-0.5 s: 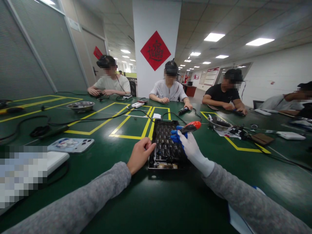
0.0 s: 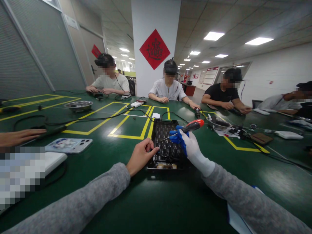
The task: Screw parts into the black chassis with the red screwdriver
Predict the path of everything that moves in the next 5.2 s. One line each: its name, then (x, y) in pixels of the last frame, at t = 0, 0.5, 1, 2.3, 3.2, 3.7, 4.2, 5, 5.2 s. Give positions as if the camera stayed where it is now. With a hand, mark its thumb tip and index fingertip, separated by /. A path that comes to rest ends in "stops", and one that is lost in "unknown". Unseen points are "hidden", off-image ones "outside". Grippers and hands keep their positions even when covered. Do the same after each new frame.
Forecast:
red and black screwdriver: (186, 129) (186, 131) (184, 133) (191, 131) (189, 132) (194, 133) (185, 127) (183, 129) (180, 128)
left hand: (158, 148)/(152, 150) (157, 148)/(157, 145) (155, 148)/(157, 146) (164, 156)/(171, 157) (164, 156)/(171, 161) (152, 146)/(155, 135) (171, 148)/(171, 147) (172, 155)/(170, 156) (171, 154)/(171, 156)
right hand: (181, 130)/(178, 127) (182, 131)/(178, 127) (178, 135)/(175, 129) (187, 135)/(183, 131) (185, 136)/(181, 132) (196, 127)/(192, 130) (184, 127)/(181, 126) (183, 131)/(175, 129) (182, 131)/(174, 129)

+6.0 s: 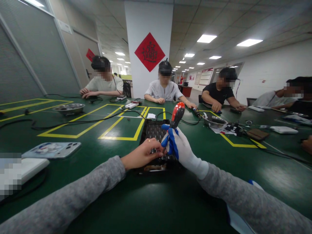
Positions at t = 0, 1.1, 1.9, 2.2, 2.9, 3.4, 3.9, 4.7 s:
left hand: (164, 154)/(162, 156) (164, 154)/(162, 155) (161, 143)/(161, 153) (159, 142)/(159, 154) (158, 141)/(159, 157) (158, 140)/(159, 159) (158, 140)/(159, 159) (164, 155)/(163, 156)

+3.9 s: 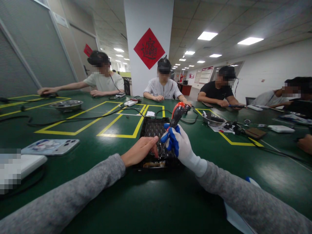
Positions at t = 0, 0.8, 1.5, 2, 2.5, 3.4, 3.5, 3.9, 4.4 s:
red and black screwdriver: (173, 124) (173, 123) (173, 123) (173, 123) (174, 123) (176, 124) (178, 124) (183, 125) (184, 124)
left hand: (158, 137)/(158, 157) (163, 152)/(162, 153) (163, 154)/(161, 153) (163, 152)/(163, 153) (163, 153)/(162, 152) (153, 137)/(144, 141) (153, 139)/(149, 141) (157, 144)/(156, 145) (155, 140)/(155, 146)

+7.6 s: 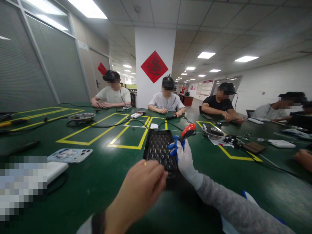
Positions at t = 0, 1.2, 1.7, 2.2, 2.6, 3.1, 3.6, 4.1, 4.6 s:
red and black screwdriver: (182, 136) (175, 141) (175, 142) (176, 141) (180, 142) (175, 135) (169, 137) stops
left hand: (152, 191)/(154, 187) (166, 163)/(166, 168) (167, 156)/(166, 170) (167, 156)/(166, 171) (163, 151)/(156, 160) (165, 162)/(163, 162) stops
right hand: (179, 142)/(176, 139) (174, 145)/(170, 144) (175, 144)/(171, 145) (176, 144)/(173, 144) (181, 140)/(176, 143) (174, 138)/(172, 138) (170, 139)/(166, 141) stops

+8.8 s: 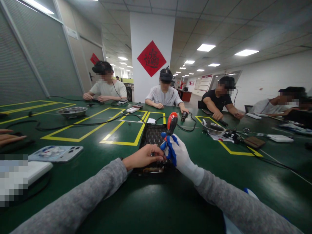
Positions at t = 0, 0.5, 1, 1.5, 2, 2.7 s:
red and black screwdriver: (170, 133) (169, 133) (170, 133) (171, 133) (171, 133) (180, 130)
left hand: (164, 159)/(164, 160) (164, 161)/(163, 160) (164, 160)/(162, 160) (163, 159)/(163, 161) (164, 159)/(163, 160) (163, 149)/(163, 150)
right hand: (170, 137)/(166, 139) (171, 136)/(166, 137) (170, 136)/(166, 137) (170, 136)/(166, 136) (172, 136)/(167, 134) (179, 135)/(175, 130)

